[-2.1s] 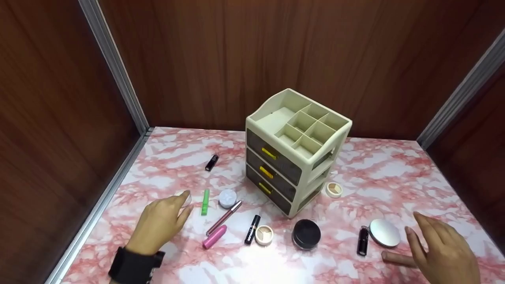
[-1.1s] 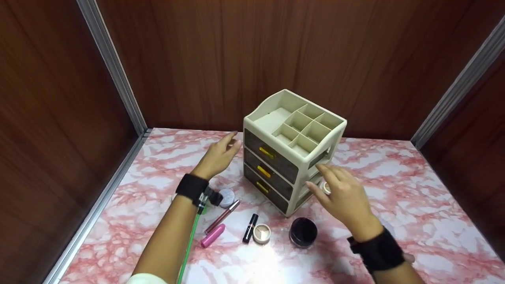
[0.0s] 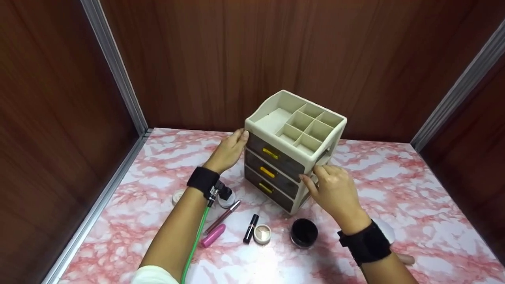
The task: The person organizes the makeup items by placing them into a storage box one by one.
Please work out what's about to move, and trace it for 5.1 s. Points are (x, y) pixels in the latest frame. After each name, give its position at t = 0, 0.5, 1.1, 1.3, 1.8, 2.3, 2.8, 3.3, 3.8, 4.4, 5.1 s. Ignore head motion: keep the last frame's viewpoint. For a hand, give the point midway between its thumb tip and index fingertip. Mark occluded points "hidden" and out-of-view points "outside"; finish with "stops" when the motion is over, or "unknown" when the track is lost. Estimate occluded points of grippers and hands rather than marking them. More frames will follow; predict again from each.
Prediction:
translucent drawer with gold handle: (274, 156) (277, 154) (280, 156) (280, 156) (282, 157) stops
left hand: (252, 127) (250, 129) (249, 136) (249, 138) (250, 143) (249, 147) (249, 148) (249, 148) (249, 149) (248, 147) (252, 135)
right hand: (312, 173) (318, 166) (322, 163) (322, 163) (322, 161) (322, 157) (322, 157) (322, 157) (323, 157) (324, 157) (299, 157)

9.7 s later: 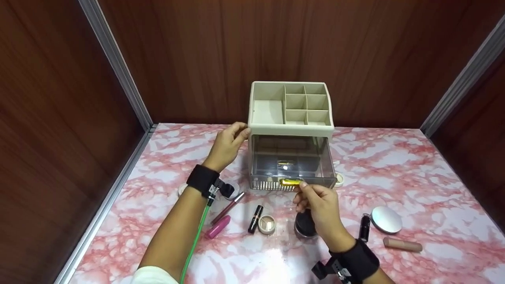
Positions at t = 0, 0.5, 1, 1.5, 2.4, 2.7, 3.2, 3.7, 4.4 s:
right hand: (302, 184) (306, 188) (347, 202) (384, 202) (388, 202) (385, 207) (382, 211) stops

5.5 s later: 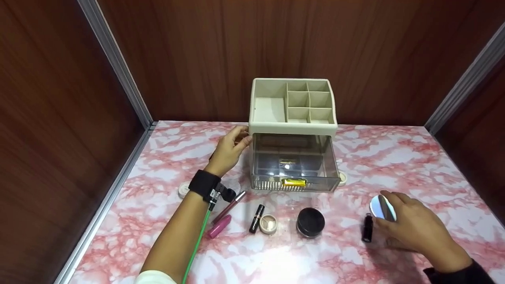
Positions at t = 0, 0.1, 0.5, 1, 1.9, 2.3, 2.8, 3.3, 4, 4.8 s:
round silver compact: (383, 209) (384, 206) (379, 197) (369, 191) (343, 165) (327, 157) (312, 156) (304, 161) (303, 166) (307, 168)
right hand: (380, 202) (379, 200) (376, 191) (365, 185) (340, 158) (325, 151) (311, 150) (303, 157) (303, 161) (309, 165)

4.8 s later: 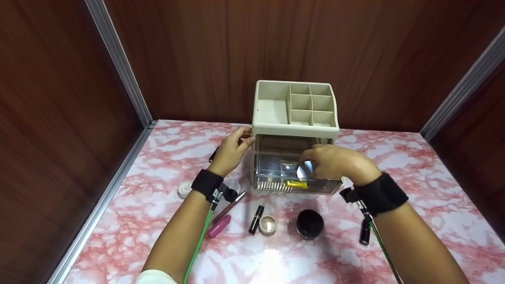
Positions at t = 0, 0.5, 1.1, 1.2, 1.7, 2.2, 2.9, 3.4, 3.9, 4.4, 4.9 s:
right hand: (311, 167) (305, 167) (308, 163) (310, 161) (314, 159) (325, 167) (329, 191) (324, 203) (317, 212) (309, 217) (305, 220)

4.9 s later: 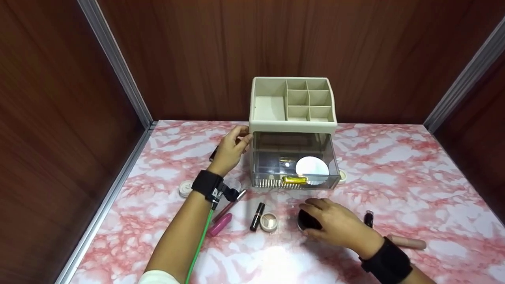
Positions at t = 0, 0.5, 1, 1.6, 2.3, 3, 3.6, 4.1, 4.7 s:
round black-lidded jar: (310, 220) (310, 220) (309, 220) (310, 221) (308, 226) (301, 233) (298, 228) (295, 203) (289, 170)
right hand: (306, 216) (304, 216) (304, 217) (304, 219) (302, 225) (293, 234) (291, 226) (287, 200) (281, 168)

